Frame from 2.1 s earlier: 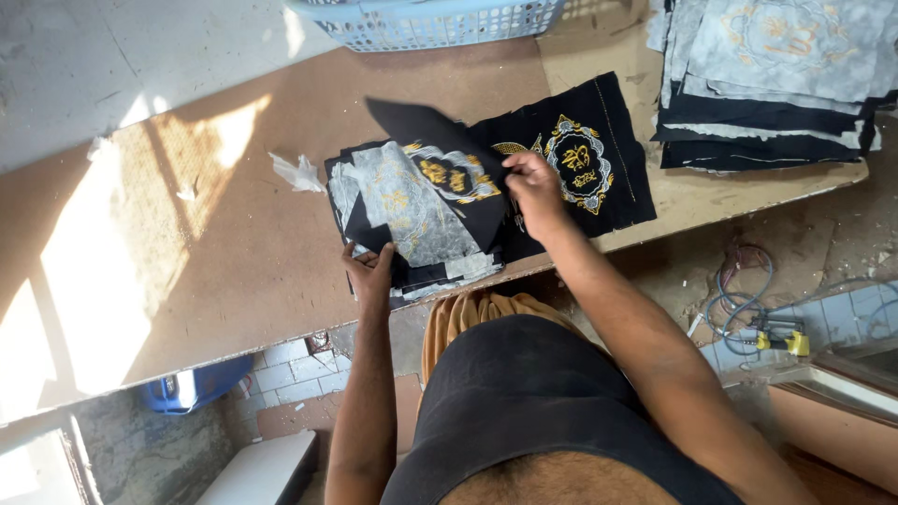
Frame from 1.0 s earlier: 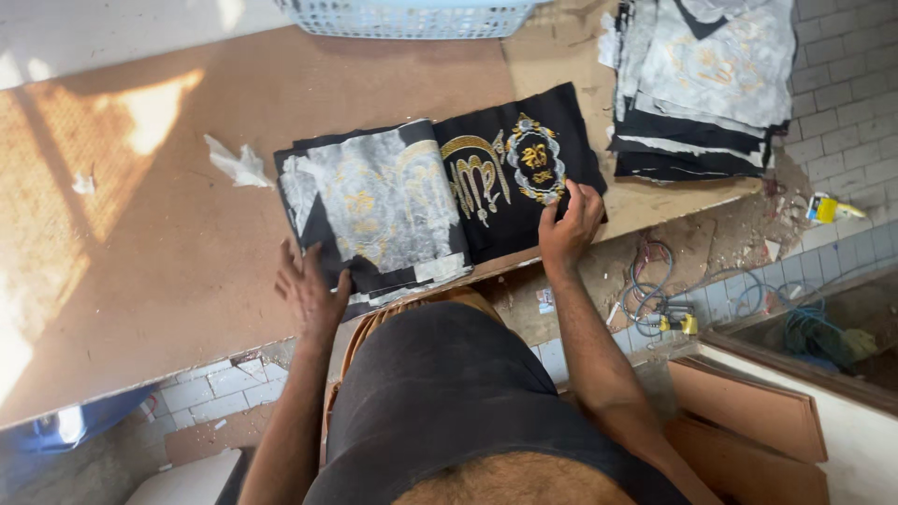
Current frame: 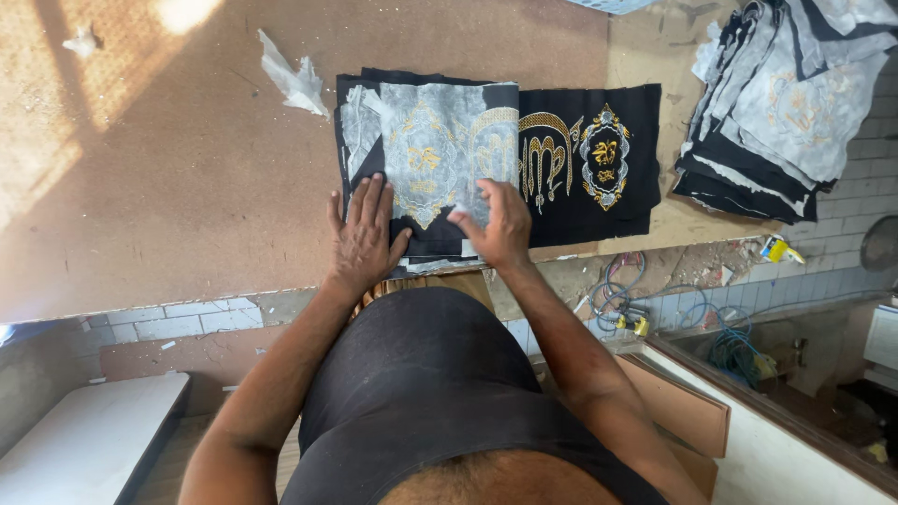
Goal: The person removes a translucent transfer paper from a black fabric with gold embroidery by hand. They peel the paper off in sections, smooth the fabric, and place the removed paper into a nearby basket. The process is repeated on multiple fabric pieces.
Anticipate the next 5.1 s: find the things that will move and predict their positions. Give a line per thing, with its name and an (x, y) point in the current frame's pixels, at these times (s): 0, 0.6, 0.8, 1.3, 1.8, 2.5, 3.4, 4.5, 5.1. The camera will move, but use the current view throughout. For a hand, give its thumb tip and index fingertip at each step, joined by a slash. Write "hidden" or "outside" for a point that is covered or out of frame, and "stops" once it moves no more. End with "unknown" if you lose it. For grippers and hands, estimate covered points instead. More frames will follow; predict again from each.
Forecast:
black fabric with gold embroidery and paper backing: (446, 166) (446, 166) (446, 166) (446, 166) (446, 166) (446, 166) (446, 179) (444, 186) (423, 186)
translucent white transfer paper: (470, 201) (542, 164) (413, 219) (429, 138) (398, 166) (408, 109) (433, 184) (440, 187) (427, 172)
left hand: (411, 231)/(386, 184) (405, 235)/(339, 177) (407, 240)/(337, 180) (415, 246)/(349, 181) (420, 223)/(349, 176) (419, 214)/(357, 173) (401, 191)/(387, 173) (395, 163)/(387, 136) (389, 176)/(364, 133)
right hand: (461, 210)/(481, 194) (537, 176)/(539, 167) (405, 218)/(415, 209) (414, 151)/(407, 139) (389, 183)/(388, 165) (395, 113)/(383, 78) (414, 175)/(439, 190) (428, 175)/(445, 190) (417, 170)/(424, 165)

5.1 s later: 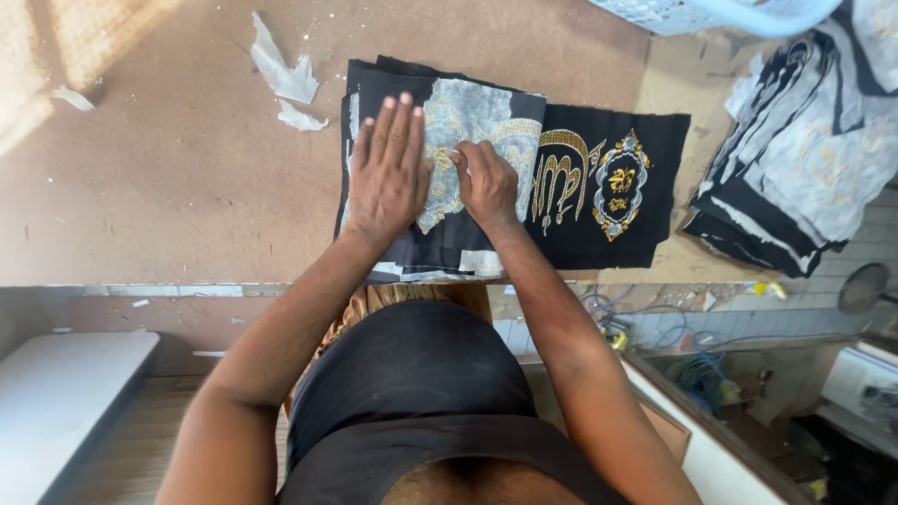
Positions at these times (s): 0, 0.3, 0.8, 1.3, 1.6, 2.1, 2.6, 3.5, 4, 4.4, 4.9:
black fabric with gold embroidery and paper backing: (452, 171) (465, 162) (465, 162) (465, 162) (465, 162) (465, 162) (465, 162) (448, 168) (450, 163) (447, 166) (480, 181)
translucent white transfer paper: (460, 159) (471, 128) (462, 75) (454, 92) (562, 24) (510, 110) outside hidden hidden hidden hidden
left hand: (421, 159)/(399, 110) (435, 181)/(383, 113) (459, 173)/(379, 104) (482, 138)/(405, 73) (482, 137)/(403, 70) (491, 139)/(435, 65) (452, 119)/(410, 68) (375, 233)/(366, 213) (378, 233)/(364, 231) (370, 230)/(360, 236) (460, 255)/(447, 244)
right hand: (451, 156)/(459, 151) (458, 128)/(452, 104) (445, 77)/(461, 73) (438, 111)/(454, 91) (529, 26)/(549, 23) (505, 115)/(520, 101) outside (396, 216)/(405, 210) (433, 273)/(440, 264) (435, 176)/(443, 186) (447, 272)/(477, 220)

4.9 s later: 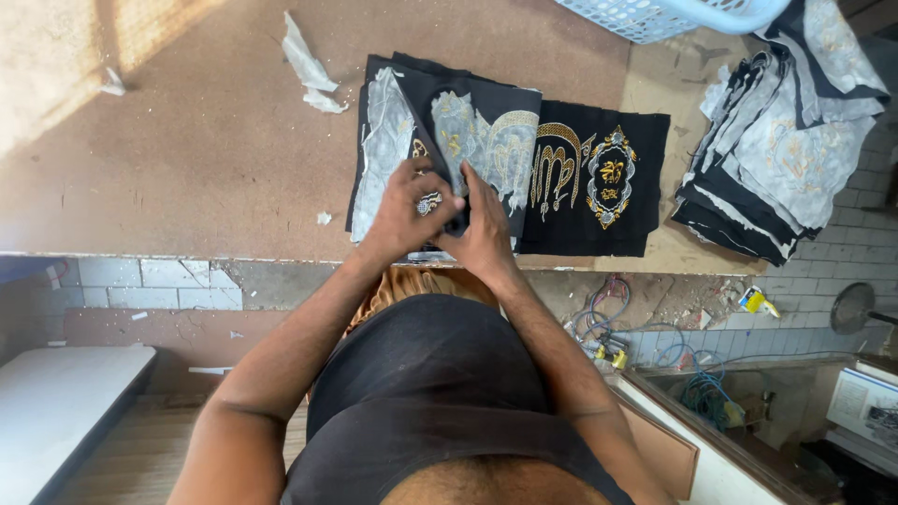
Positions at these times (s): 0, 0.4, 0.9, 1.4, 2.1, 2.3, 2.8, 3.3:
black fabric with gold embroidery and paper backing: (474, 157) (579, 164) (556, 167) (543, 171) stops
strip of translucent transfer paper: hidden (513, 162) (513, 162) (513, 162) (513, 162) (501, 155) (502, 159) (561, 198)
left hand: (453, 205)/(442, 197) (485, 200)/(483, 169) (495, 204)/(496, 163) (492, 200)/(488, 158) (479, 198)/(473, 153) stops
right hand: (442, 223)/(468, 171) (660, 183)/(664, 182) (676, 214)/(689, 206) (656, 166)/(688, 167) (483, 219)/(498, 215) (476, 225)/(490, 221) (495, 210)/(518, 204) (580, 195)/(587, 191)

